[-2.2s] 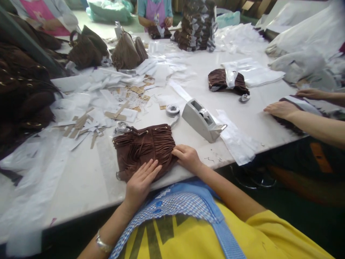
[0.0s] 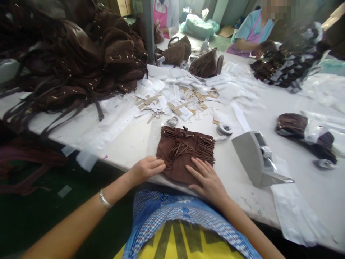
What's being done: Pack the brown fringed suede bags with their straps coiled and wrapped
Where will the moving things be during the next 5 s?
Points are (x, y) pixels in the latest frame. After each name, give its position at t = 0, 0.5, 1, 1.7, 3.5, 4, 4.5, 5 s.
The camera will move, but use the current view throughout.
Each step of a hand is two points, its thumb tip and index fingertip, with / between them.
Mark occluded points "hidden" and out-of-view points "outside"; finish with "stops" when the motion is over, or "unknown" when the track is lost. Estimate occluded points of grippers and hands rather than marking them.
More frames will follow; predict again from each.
brown fringed suede bag: (185, 155) (186, 155) (188, 156) (185, 154) (196, 145) (192, 148) stops
left hand: (159, 168)/(166, 168) (162, 156)/(162, 153) (169, 159)/(167, 156) (185, 162)/(186, 147) (208, 150)/(209, 154) (196, 157)/(204, 151) (184, 139)/(185, 128) (184, 139)/(185, 135)
right hand: (190, 184)/(187, 166) (189, 183)/(187, 166) (190, 184)/(188, 167) (193, 182)/(187, 169) (186, 141)/(182, 141) (207, 137)/(205, 139) (204, 138)/(205, 140) (209, 133)/(208, 140)

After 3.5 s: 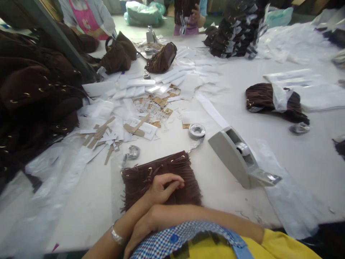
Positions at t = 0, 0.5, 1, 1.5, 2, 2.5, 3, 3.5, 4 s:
brown fringed suede bag: (161, 183) (158, 186) (158, 185) (158, 185) (159, 184) (160, 184) (157, 185) (156, 189) (157, 183)
left hand: (178, 180)/(182, 181) (164, 202)/(169, 197) (149, 173)/(145, 158) (149, 173)/(149, 167) (150, 174)/(155, 165) (154, 152)/(159, 147) (165, 169)/(169, 172) (184, 158)/(184, 161) (174, 150)/(175, 150)
right hand: (140, 195)/(137, 192) (176, 156)/(176, 157) (173, 159)/(175, 160) (176, 152)/(178, 159) (181, 149)/(180, 155) (186, 153)/(180, 151) (176, 172)/(167, 164) (180, 174)/(173, 174) (181, 179)/(173, 178)

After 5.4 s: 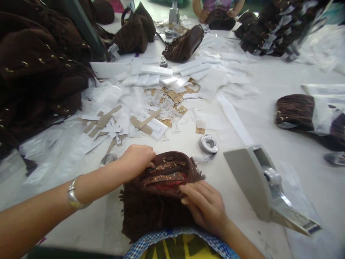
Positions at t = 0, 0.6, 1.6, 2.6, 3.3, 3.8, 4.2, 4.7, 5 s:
brown fringed suede bag: (159, 196) (162, 197) (151, 206) (158, 213) (157, 236) (159, 240) (162, 248) outside outside
small white wrapping paper: (206, 121) (206, 121) (206, 121) (210, 117) (179, 216) (163, 201) (165, 227) (169, 234) (161, 227)
left hand: (152, 165)/(149, 165) (144, 157)/(148, 158) (141, 246)/(155, 233) (169, 231)/(186, 230) (166, 186)/(160, 195) (167, 205)/(172, 208) (142, 241)/(139, 218) (167, 233)/(165, 215) (165, 232)/(162, 216)
right hand: (185, 198)/(181, 189) (190, 198)/(186, 184) (167, 252)/(159, 239) (211, 118)/(214, 114) (186, 210)/(190, 209) (166, 204)/(165, 205) (169, 241)/(165, 222) (182, 250)/(169, 234) (175, 248)/(169, 229)

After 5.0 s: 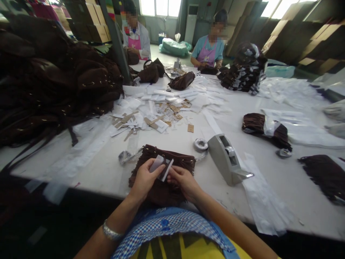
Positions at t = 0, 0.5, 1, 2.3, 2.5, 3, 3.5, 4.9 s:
left hand: (165, 165)/(163, 164) (162, 168)/(164, 164) (165, 173)/(170, 164) stops
right hand: (170, 169)/(166, 170) (167, 168)/(165, 176) (169, 168)/(167, 176) (248, 162)/(241, 167) (263, 166)/(257, 168) (248, 181)/(246, 183) (165, 166)/(165, 172) (167, 174)/(164, 171)

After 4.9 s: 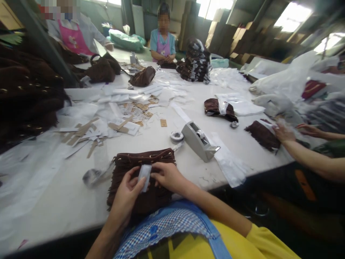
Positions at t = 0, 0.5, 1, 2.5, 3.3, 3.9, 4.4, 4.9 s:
small white wrapping paper: (144, 177) (148, 175) (148, 174) (133, 181) (136, 180) (135, 177) (136, 177) (143, 173)
left hand: (148, 177)/(140, 167) (147, 177)/(141, 168) (147, 177)/(141, 173) (145, 185)/(140, 174) (146, 182)/(141, 173) (144, 181)/(141, 172) (144, 181)/(140, 172) (147, 183)/(143, 170)
right hand: (151, 176)/(147, 173) (216, 140)/(212, 147) (224, 150)/(221, 151) (145, 184)/(145, 165) (152, 183)/(144, 163) (150, 181)/(143, 162) (155, 177)/(151, 156) (146, 180)/(154, 153)

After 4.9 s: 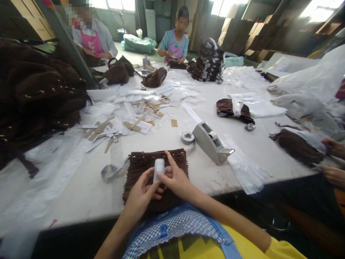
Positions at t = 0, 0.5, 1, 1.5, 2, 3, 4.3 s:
brown fringed suede bag: (156, 178) (158, 181) (158, 179) (158, 179) (158, 174) (156, 164) (157, 165)
coiled wrapped strap: (188, 137) (187, 137) (163, 143) hidden hidden hidden hidden
small white wrapping paper: (159, 170) (154, 155) stops
left hand: (160, 181)/(155, 168) (158, 153)/(159, 152) (161, 166)/(164, 168) (156, 154)/(155, 156) (160, 181)/(167, 169) (143, 193)/(150, 180) (147, 199)/(156, 184)
right hand: (158, 177)/(165, 152) (187, 136)/(194, 137) (164, 138)/(164, 134) (157, 149)/(167, 157) (162, 153)/(160, 152) (183, 171)/(174, 170) (194, 172)/(185, 167)

